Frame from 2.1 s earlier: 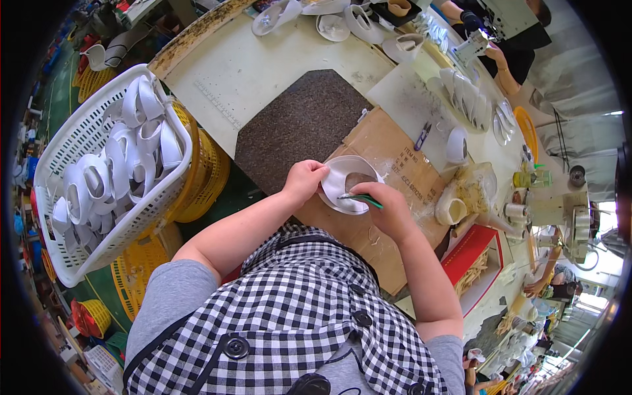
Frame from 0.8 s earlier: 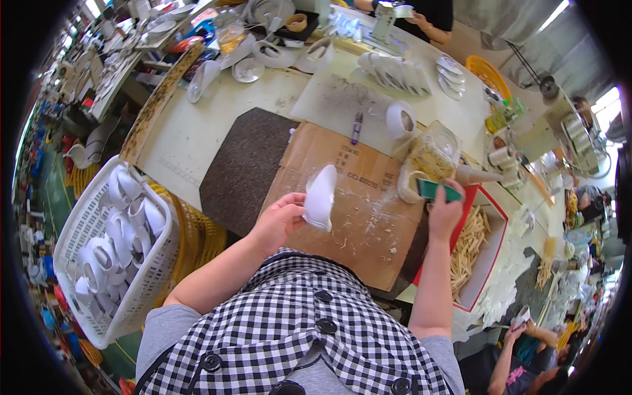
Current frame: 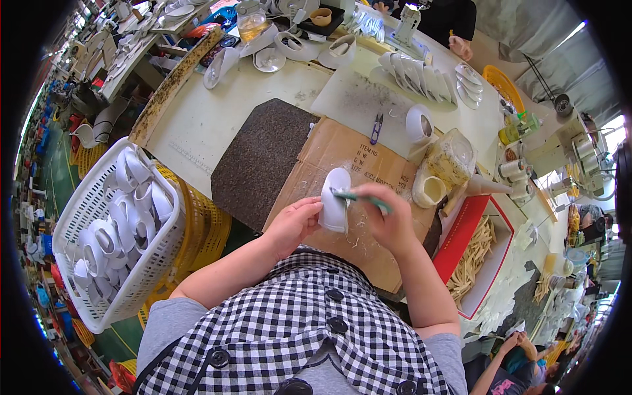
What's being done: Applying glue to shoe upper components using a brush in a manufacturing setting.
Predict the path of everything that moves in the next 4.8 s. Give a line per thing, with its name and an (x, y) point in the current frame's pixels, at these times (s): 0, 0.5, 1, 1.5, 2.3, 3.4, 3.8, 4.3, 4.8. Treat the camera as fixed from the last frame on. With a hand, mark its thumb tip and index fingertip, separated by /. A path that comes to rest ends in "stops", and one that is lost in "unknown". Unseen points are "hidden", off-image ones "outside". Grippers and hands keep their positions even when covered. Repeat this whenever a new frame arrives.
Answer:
green glue brush: (363, 199) (351, 206) (346, 207) (319, 185) (356, 183) (321, 182) (331, 206) (262, 159) (304, 184)
white shoe upper: (336, 199) (335, 194) (305, 195) (301, 210) (294, 212) (117, 180) stops
white shoe upper: (221, 66) (221, 66) (221, 66) (221, 66) (221, 66) (221, 66) (226, 68) (230, 135) (268, 136)
left hand: (319, 203)/(329, 201) (314, 186)/(339, 193) (275, 196)/(292, 194) (278, 221)/(286, 218) (276, 218)/(273, 210) (202, 103)/(215, 121) (235, 81)/(228, 64) (248, 126)/(255, 132) (238, 120)/(235, 138)
right hand: (362, 203)/(360, 194) (355, 218)/(346, 205) (351, 202)/(354, 195) (322, 189)/(315, 181) (353, 181)/(354, 175) (326, 177)/(332, 172) (337, 200)/(344, 199) (264, 152)/(262, 141) (290, 165)/(300, 155)

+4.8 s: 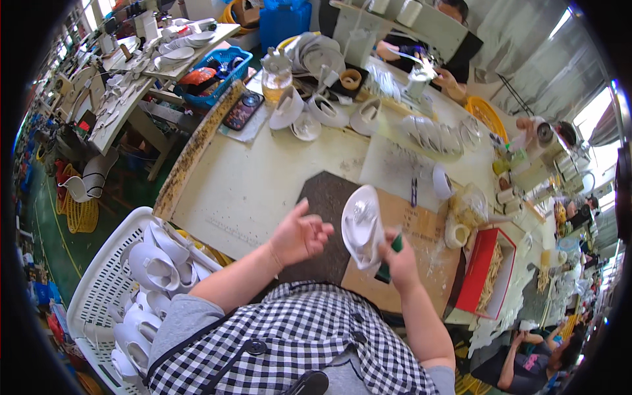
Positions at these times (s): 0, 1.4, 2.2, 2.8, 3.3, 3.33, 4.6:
green glue brush: (389, 259) (416, 276) (468, 252) (469, 240) (461, 248) (458, 247) (413, 220)
white shoe upper: (362, 227) (415, 304) (361, 266) (374, 249) (392, 238) (392, 238) (409, 222)
left hand: (306, 203)/(318, 226) (390, 264)/(391, 265) (348, 261)/(349, 258) (359, 247)/(359, 233) (381, 230)/(380, 223) (382, 229)/(380, 222) (397, 226)/(394, 215)
right hand: (376, 246)/(377, 234) (414, 276)/(417, 266) (481, 246)/(469, 243) (471, 238)/(473, 233) (465, 245)/(466, 240) (461, 245)/(462, 240) (418, 218)/(419, 213)

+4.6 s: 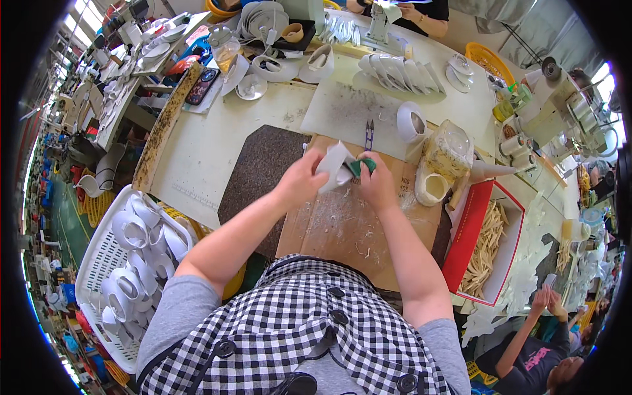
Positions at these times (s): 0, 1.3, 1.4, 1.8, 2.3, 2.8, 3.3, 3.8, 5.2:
green glue brush: (359, 167) (349, 192) (328, 188) (335, 220) (336, 217) (425, 213) (445, 189) (398, 197) (341, 231)
white shoe upper: (336, 166) (326, 195) (324, 195) (330, 196) (331, 201) (322, 195) (333, 167) (335, 209) (321, 204)
left hand: (329, 173)/(328, 161) (306, 203)/(298, 198) (308, 204)/(299, 198) (305, 204)/(299, 200) (305, 206)/(301, 204) (329, 192)/(334, 190) (314, 175)/(323, 173) (318, 211)/(326, 202) (305, 205)/(319, 202)
right hand: (366, 164)/(367, 158) (350, 188)/(352, 181) (333, 183)/(335, 175) (342, 223)/(330, 218) (336, 221)/(335, 208) (428, 212)/(433, 207) (448, 186)/(451, 182) (404, 191)/(404, 184) (342, 236)/(334, 228)

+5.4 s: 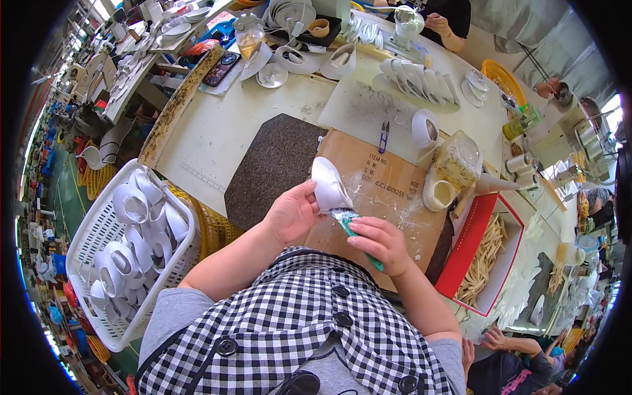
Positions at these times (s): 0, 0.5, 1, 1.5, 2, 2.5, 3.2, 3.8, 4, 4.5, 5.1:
green glue brush: (357, 235) (354, 201) (355, 192) (332, 202) (338, 187) (364, 227) (367, 195) (361, 204) (357, 200) (261, 171) (264, 169)
white shoe upper: (331, 186) (322, 192) (316, 213) (321, 217) (321, 216) (319, 218) (304, 201) (94, 225) (87, 236) (108, 272) hidden
left hand: (313, 183)/(330, 181) (294, 193)/(307, 191) (292, 223)/(297, 211) (299, 229)/(305, 209) (296, 226)/(303, 208) (289, 223)/(294, 214) (286, 224)/(277, 205) (87, 236)/(84, 242) (80, 244)/(81, 246) (95, 268)/(100, 275) (77, 176)/(82, 188)
right hand: (361, 247)/(352, 238) (359, 198)/(361, 191) (356, 185)/(358, 180) (336, 199)/(329, 193) (337, 188)/(333, 179) (364, 226)/(362, 222) (369, 188)/(370, 183) (362, 197)/(364, 194) (345, 190)/(351, 188) (249, 159)/(279, 149) (263, 164)/(266, 157)

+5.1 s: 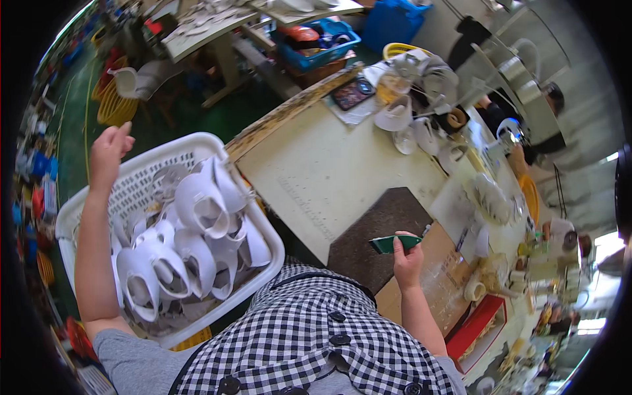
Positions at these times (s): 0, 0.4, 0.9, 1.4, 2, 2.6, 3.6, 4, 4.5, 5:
green glue brush: (395, 244) (427, 298) (442, 303) (463, 184) (455, 177) (439, 286) (438, 334) (428, 333) (463, 307) (451, 306)
white shoe upper: (394, 115) (394, 115) (396, 114) (336, 141) stops
white shoe upper: (404, 140) (404, 140) (408, 132) (344, 177) (335, 178) stops
white shoe upper: (426, 136) (426, 136) (429, 137) (366, 183) (377, 175) (373, 181) stops
white shoe upper: (452, 157) (452, 157) (452, 157) (452, 157) (449, 167) (432, 258) (415, 292) (417, 302) (437, 312) (428, 307)
left hand: (126, 123)/(126, 142) (364, 144)/(374, 134) (405, 141)/(421, 138) (331, 185)/(353, 184) (371, 206)/(389, 199) (417, 258)/(434, 248) (415, 260)/(419, 255) (430, 288)/(439, 261) (449, 297)/(453, 284) (445, 291)/(443, 296)
right hand: (397, 240)/(399, 234) (431, 296)/(433, 293) (449, 301)/(450, 299) (463, 188)/(463, 183) (456, 183)/(456, 176) (434, 274)/(425, 270) (435, 329)/(432, 307) (426, 324)/(429, 302) (450, 311)/(464, 297) (442, 302)/(452, 296)

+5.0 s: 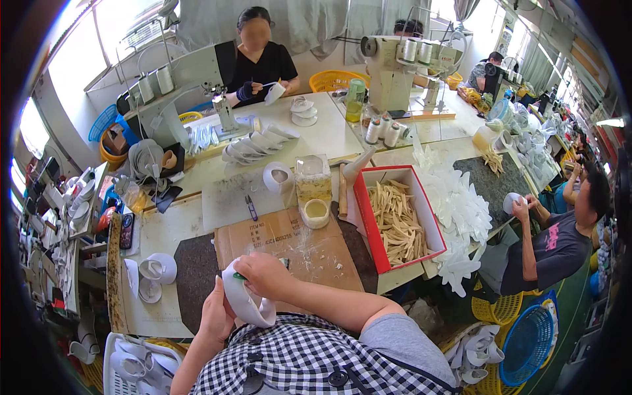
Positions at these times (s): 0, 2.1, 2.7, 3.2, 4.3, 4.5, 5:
green glue brush: (261, 271) (262, 263) (253, 242) (262, 252) (236, 264) (233, 270) (249, 280)
white shoe upper: (247, 294) (244, 260) (231, 240) (244, 267) (243, 272) stops
left hand: (215, 278)/(234, 278) (235, 256)/(236, 248) (229, 243)/(226, 231) (243, 290)/(232, 281) (232, 283)/(228, 282) stops
right hand: (246, 280)/(239, 269) (263, 255)/(262, 250) (252, 241)/(251, 235) (260, 252)/(260, 248) (237, 261)/(235, 256) (235, 269)/(229, 267) (252, 276)/(249, 276)

